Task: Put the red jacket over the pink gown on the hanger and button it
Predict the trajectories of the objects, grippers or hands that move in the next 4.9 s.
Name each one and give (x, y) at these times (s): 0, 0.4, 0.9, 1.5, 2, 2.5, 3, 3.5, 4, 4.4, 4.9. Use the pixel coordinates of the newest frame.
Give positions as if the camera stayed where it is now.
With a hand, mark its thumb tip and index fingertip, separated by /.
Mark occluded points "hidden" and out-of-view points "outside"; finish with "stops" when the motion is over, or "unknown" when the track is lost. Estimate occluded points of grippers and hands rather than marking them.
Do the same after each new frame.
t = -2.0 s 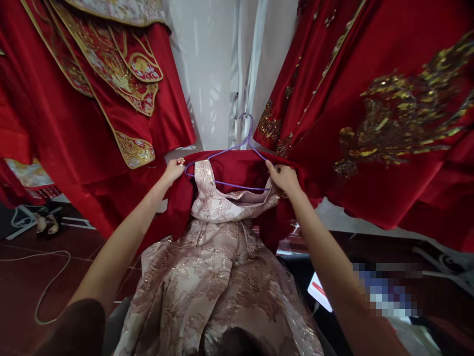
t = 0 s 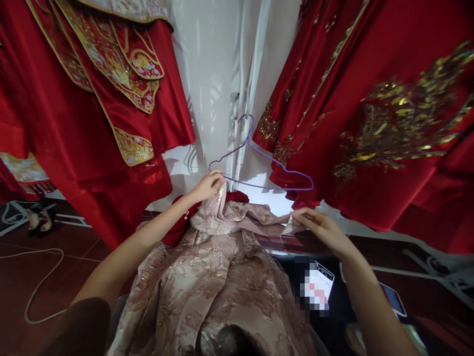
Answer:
purple hanger: (250, 160) (250, 160) (250, 160) (245, 162) (240, 162) (239, 162) (244, 162) (248, 160) stops
left hand: (224, 181)/(224, 186) (238, 200)/(238, 204) (239, 199)/(237, 203) (227, 202)/(225, 204) (217, 197)/(218, 198) (216, 196)/(217, 195) (243, 207)/(241, 209) (187, 173)/(187, 180) (182, 163)/(184, 169) (177, 167)/(179, 171) (208, 157)/(208, 161)
right hand: (297, 217)/(293, 219) (302, 201)/(301, 204) (300, 201)/(300, 204) (304, 192)/(304, 194) (306, 194)/(307, 196) (304, 195)/(305, 197) (278, 166)/(281, 168) (278, 161)/(284, 167) stops

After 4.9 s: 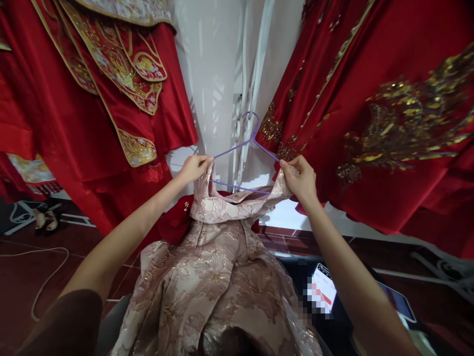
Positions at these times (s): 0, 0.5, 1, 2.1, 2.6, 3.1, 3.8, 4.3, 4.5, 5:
red jacket: (176, 222) (179, 224) (176, 201) (196, 193) (201, 188) (228, 176) (237, 176) (238, 176) (239, 177) (231, 185)
purple hanger: (253, 160) (249, 160) (249, 159) (241, 163) (240, 164) (240, 163) (245, 161) (246, 161) (246, 161) (246, 153)
left hand: (211, 158)/(211, 163) (190, 221)/(191, 200) (178, 168)/(180, 172) (220, 163)/(217, 166) (217, 162)/(214, 163) (215, 160)/(212, 160) (219, 166)/(217, 165) (219, 168)/(217, 167) (221, 169)/(218, 168) (223, 171)/(219, 169)
right hand: (281, 163)/(289, 170) (279, 164)/(285, 171) (280, 164)/(286, 171) (252, 163)/(253, 167) unknown

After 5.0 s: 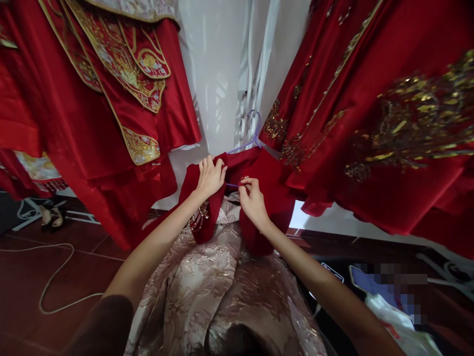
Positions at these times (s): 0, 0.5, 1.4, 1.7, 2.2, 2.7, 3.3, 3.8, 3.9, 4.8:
red jacket: (237, 183) (237, 180) (236, 194) (235, 196) (236, 198) (237, 198) (239, 196) (240, 187) (239, 185) (241, 190)
left hand: (228, 169)/(223, 167) (223, 177)/(221, 171) (235, 189)/(228, 184) (234, 193)/(235, 190) (239, 193)/(238, 193) (238, 195)/(238, 198) (243, 198)/(245, 192) (243, 206)/(247, 190) (244, 207)/(247, 191) (227, 205)/(224, 205)
right hand: (241, 187)/(242, 183) (256, 181)/(266, 175) (241, 194)/(243, 185) (242, 192)/(243, 187) (243, 191)/(243, 186) (241, 194)/(243, 181) (244, 191)/(246, 177) (252, 205)/(258, 191) (248, 204)/(253, 191) (233, 208)/(237, 195)

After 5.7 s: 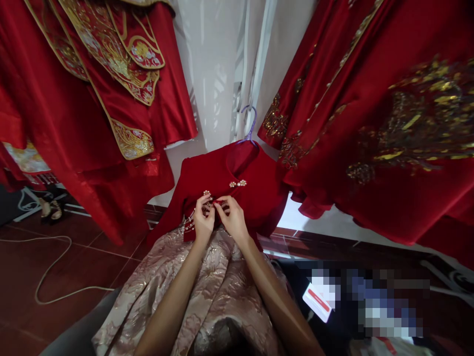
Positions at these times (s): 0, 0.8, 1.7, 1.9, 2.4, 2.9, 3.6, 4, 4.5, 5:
left hand: (214, 206)/(210, 197) (210, 203)/(211, 196) (210, 202)/(210, 196) (211, 200)/(211, 197) (209, 199)/(210, 198) (213, 209)/(211, 204) (209, 219)/(198, 203) (210, 217)/(199, 204) (204, 218)/(202, 218) (208, 220)/(207, 217)
right hand: (218, 205)/(218, 202) (216, 200)/(214, 199) (216, 199)/(212, 197) (215, 198)/(212, 197) (215, 198)/(214, 197) (221, 211)/(229, 198) (226, 238)/(227, 227) (219, 237)/(222, 230) (212, 222)/(214, 219) (212, 220)/(214, 218)

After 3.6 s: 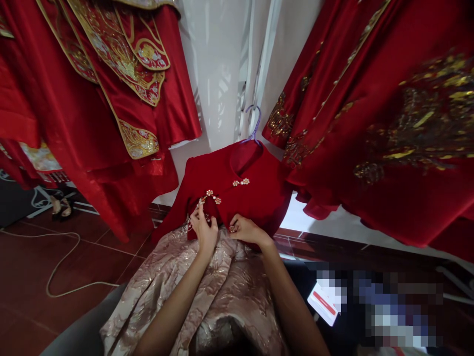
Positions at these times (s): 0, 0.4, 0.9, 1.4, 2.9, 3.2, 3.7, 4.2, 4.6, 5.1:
left hand: (212, 218)/(201, 203) (213, 216)/(202, 203) (207, 217)/(205, 217) (212, 219)/(211, 216) (212, 223)/(212, 218) (212, 223)/(212, 219) (203, 220)/(201, 216) (213, 223)/(212, 219) (214, 222)/(210, 221) (216, 201)/(218, 203)
right hand: (230, 237)/(230, 226) (222, 236)/(225, 230) (215, 221)/(217, 218) (216, 219)/(217, 217) (216, 218)/(216, 216) (217, 218)/(217, 216) (220, 217)/(219, 215) (218, 218)/(221, 217) (217, 220)/(219, 219) (227, 223)/(228, 222)

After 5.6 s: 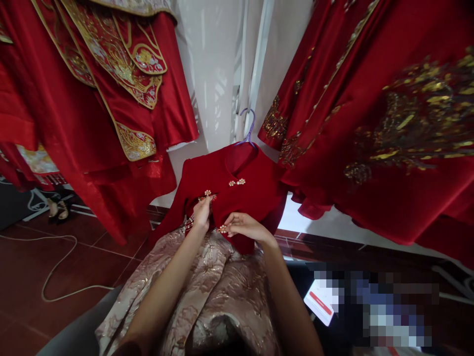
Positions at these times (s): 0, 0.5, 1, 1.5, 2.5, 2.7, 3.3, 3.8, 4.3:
red jacket: (227, 193) (227, 194) (229, 194) (228, 195) (228, 173) (232, 169) (232, 179) (178, 217) (176, 223)
pink brocade gown: (213, 279) (213, 279) (213, 279) (213, 279) (213, 279) (213, 279) (208, 271) stops
left hand: (213, 196)/(215, 196) (236, 189)/(239, 185) (243, 184)/(242, 184) (241, 184)/(240, 183) (202, 167)/(208, 146) (196, 163)/(199, 149) (181, 173)/(181, 174) (188, 196)/(188, 190) (200, 163)/(202, 164)
right hand: (227, 228)/(227, 226) (229, 233)/(228, 229) (230, 233)/(228, 228) (225, 231)/(227, 228) (243, 172)/(265, 171) (257, 171)/(273, 169) (268, 174)/(282, 188) (285, 172)/(281, 174) (285, 170)/(284, 171)

